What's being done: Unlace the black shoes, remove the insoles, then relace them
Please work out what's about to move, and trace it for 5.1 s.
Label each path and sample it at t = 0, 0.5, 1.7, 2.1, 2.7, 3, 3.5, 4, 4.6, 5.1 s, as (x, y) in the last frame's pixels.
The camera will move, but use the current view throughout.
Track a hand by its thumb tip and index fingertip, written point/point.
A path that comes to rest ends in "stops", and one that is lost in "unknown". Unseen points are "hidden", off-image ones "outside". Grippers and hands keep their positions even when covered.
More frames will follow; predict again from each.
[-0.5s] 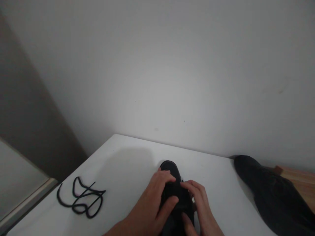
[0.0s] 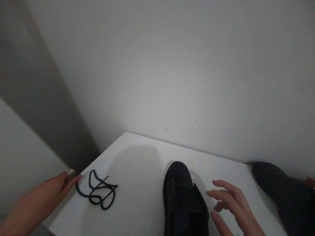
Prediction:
black shoe: (184, 205) (184, 205) (184, 205) (184, 205) (184, 205) (184, 205) (184, 205) (184, 205) (183, 196) (185, 198)
black shoelace: (98, 191) (101, 192) (218, 179) (200, 185) (181, 177) (179, 177) (180, 178) (180, 178) (184, 180) (186, 181)

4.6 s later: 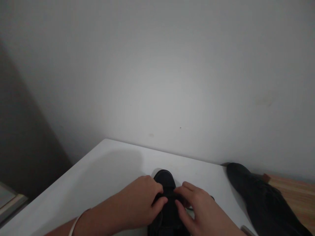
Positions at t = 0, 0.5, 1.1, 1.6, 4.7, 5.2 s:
black shoe: (167, 210) (169, 212) (176, 210) stops
black shoelace: (168, 191) (170, 193) (180, 198) (179, 198) (293, 211) (263, 195)
left hand: (164, 199)/(160, 205) (157, 198)/(159, 203) (178, 180)/(179, 185) (177, 184)/(171, 181) unknown
right hand: (180, 202)/(173, 201) (181, 196)/(171, 197) (177, 177)/(178, 176) (175, 185)/(172, 182) unknown

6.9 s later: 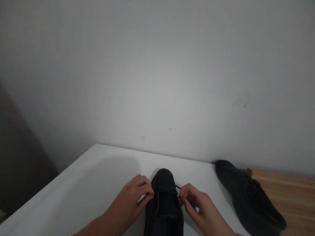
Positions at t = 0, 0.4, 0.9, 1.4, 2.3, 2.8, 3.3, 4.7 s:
black shoelace: (166, 189) (166, 188) (170, 187) (174, 188) (176, 183) (176, 192) (165, 193) (167, 192)
left hand: (150, 194)/(154, 200) (151, 195)/(155, 200) (162, 203)/(164, 198) (161, 208)/(168, 202) (159, 197)/(163, 201) (169, 182)/(172, 188) (132, 144)/(132, 147) (161, 216)/(157, 235)
right hand: (182, 199)/(181, 202) (182, 201)/(182, 204) (183, 198)/(181, 205) (183, 200)/(179, 203) (181, 200)/(169, 200) (180, 182)/(176, 188) (268, 160)/(267, 164) (189, 228)/(198, 223)

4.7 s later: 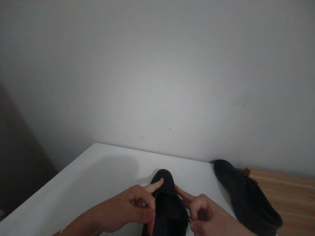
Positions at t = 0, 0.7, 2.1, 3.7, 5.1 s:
black shoelace: (167, 191) (166, 201) (165, 194) (171, 196) (175, 199)
left hand: (161, 216)/(157, 234) (181, 228)/outside (142, 194)/(143, 200) (160, 212)/(164, 206) (169, 198)/(171, 210)
right hand: (188, 227)/(198, 222) (174, 228)/(172, 223) (192, 200)/(190, 204) unknown

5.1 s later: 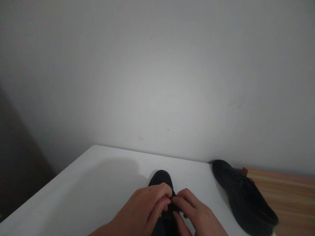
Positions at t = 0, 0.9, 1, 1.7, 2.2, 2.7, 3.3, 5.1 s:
black shoe: (166, 212) (162, 215) (162, 211) stops
black shoelace: (172, 199) (166, 202) (166, 200) (172, 197) (167, 195) (167, 197) (162, 201) (162, 203)
left hand: (165, 198)/(168, 210) (158, 195)/(169, 199) (158, 188)/(169, 189) (175, 176)/(179, 199) (171, 183)/(179, 192) (160, 188)/(164, 196) (139, 187)/(140, 196) (146, 211)/(154, 220)
right hand: (179, 213)/(168, 203) (178, 201)/(168, 200) (178, 193)/(170, 194) (180, 179)/(174, 186) (172, 190)/(164, 179) (192, 179)/(187, 185) (212, 192)/(206, 199) unknown

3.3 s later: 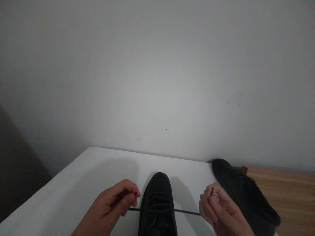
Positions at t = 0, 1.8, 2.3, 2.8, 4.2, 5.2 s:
black shoe: (158, 211) (158, 214) (162, 213) (162, 221) (159, 201) (159, 201)
black shoelace: (160, 205) (160, 207) (168, 208) (173, 213) (164, 209) (175, 213)
left hand: (135, 191)/(137, 201) (143, 216)/(152, 225) (145, 228)/(157, 229) (164, 199)/(167, 210) (161, 222)/(170, 231) (174, 214)/(172, 208)

